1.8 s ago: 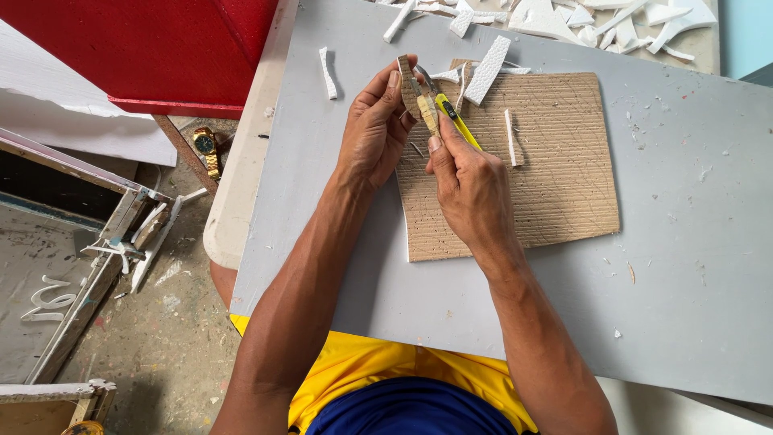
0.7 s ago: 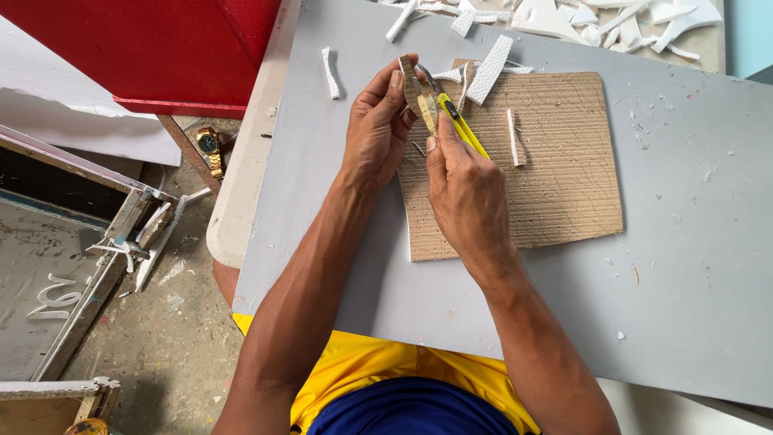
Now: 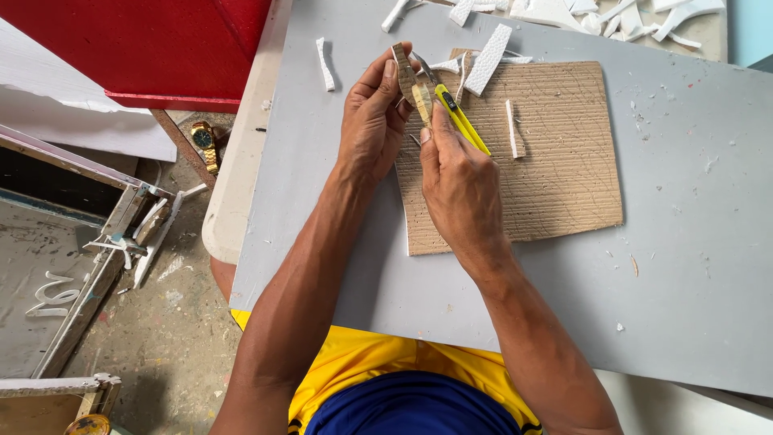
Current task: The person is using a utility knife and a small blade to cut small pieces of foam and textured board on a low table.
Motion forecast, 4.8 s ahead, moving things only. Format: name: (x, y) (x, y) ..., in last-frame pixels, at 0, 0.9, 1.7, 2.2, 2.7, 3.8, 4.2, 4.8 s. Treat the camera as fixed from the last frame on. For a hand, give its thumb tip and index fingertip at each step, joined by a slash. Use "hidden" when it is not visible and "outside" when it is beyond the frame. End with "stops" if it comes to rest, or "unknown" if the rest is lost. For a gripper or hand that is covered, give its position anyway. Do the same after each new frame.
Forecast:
small curved foam piece with brown textured face: (405, 73) (404, 75) (393, 73) (393, 78) (403, 89) (401, 86) (400, 85) (396, 81)
small blade with tape-wrapped handle: (423, 103) (422, 112) (418, 124) (519, 94) (443, 107) (421, 124) (420, 125) (434, 116)
left hand: (393, 72)/(403, 48) (389, 71)/(401, 49) (379, 68)/(389, 46) (379, 64)/(394, 43) (391, 69)/(405, 58) (392, 72)/(400, 52) (390, 72)/(397, 51) (385, 69)/(391, 49)
right hand: (429, 140)/(441, 105) (428, 146)/(438, 117) (430, 156)/(433, 128) (510, 123)/(534, 96) (456, 135)/(445, 120) (435, 158)/(436, 130) (432, 157)/(436, 131) (443, 151)/(447, 120)

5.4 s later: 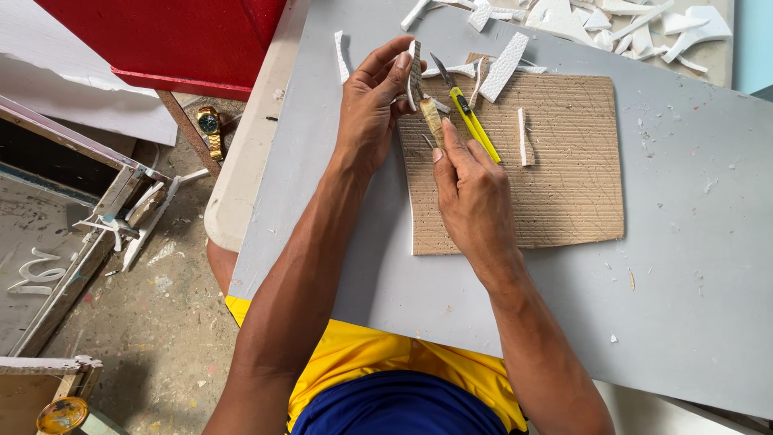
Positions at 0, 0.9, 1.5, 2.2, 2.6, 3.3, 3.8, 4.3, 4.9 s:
small blade with tape-wrapped handle: (432, 118) (438, 119) (449, 112) (442, 115) (441, 116) (448, 112) (437, 113) (437, 112) (465, 96)
right hand: (439, 156)/(444, 124) (448, 154)/(454, 124) (457, 151)/(461, 122) (452, 152)/(456, 124) (450, 150)/(457, 125) (456, 151)/(461, 119) (444, 151)/(453, 122) (442, 154)/(450, 122) (466, 138)/(477, 111)

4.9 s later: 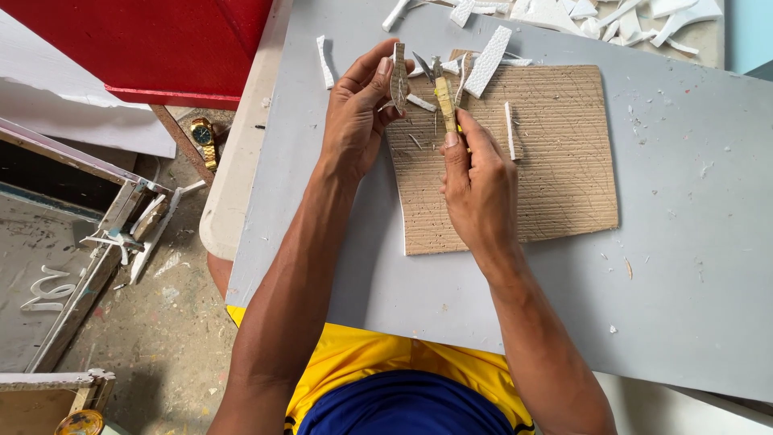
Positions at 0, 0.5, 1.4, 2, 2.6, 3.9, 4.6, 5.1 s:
small curved foam piece with brown textured face: (399, 79) (433, 101) (390, 70) (391, 74) (389, 74) (391, 67) (392, 67) (398, 71)
small blade with tape-wrapped handle: (444, 98) (500, 71) (415, 115) (416, 117) (415, 120) (415, 109) (414, 110) (423, 109)
left hand: (388, 67)/(392, 46) (422, 86)/(435, 61) (378, 72)/(376, 46) (382, 77)/(377, 51) (379, 78)/(372, 51) (380, 72)/(375, 47) (379, 70)/(374, 45) (386, 76)/(380, 48)
right hand: (448, 139)/(458, 112) (467, 112)/(469, 103) (423, 151)/(428, 120) (424, 152)/(428, 123) (425, 157)/(429, 128) (421, 149)/(431, 116) (418, 153)/(429, 116) (431, 149)/(440, 116)

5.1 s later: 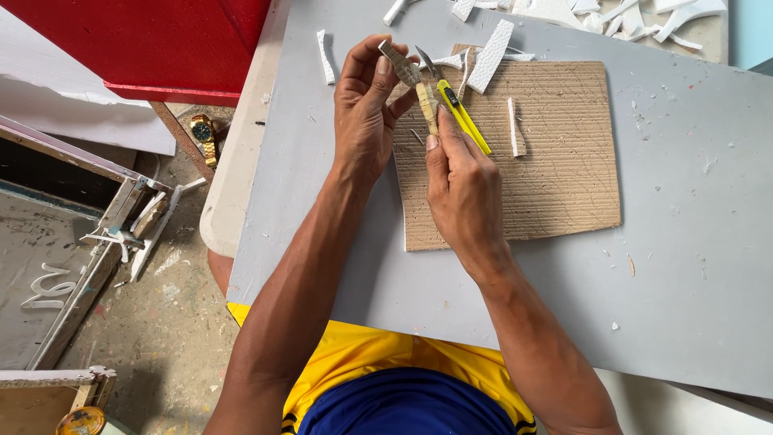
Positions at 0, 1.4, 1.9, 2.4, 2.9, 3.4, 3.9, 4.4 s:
small curved foam piece with brown textured face: (401, 64) (399, 62) (398, 61) (398, 60) (402, 61) (401, 60) (405, 66) (448, 144)
small blade with tape-wrapped handle: (426, 103) (423, 102) (419, 101) (419, 102) (422, 99) (419, 99) (472, 80) (495, 84)
left hand: (388, 69)/(383, 41) (390, 69)/(385, 41) (388, 68)/(383, 40) (390, 68)/(383, 39) (392, 69)/(386, 41) (390, 68)/(384, 42) (391, 66)/(386, 38) (460, 117)/(466, 101)
right hand: (434, 144)/(443, 110) (429, 140)/(436, 109) (428, 144)/(433, 110) (427, 144)/(432, 111) (428, 146)/(437, 107) (423, 147)/(434, 106) (471, 129)/(485, 93) (475, 128)/(474, 125)

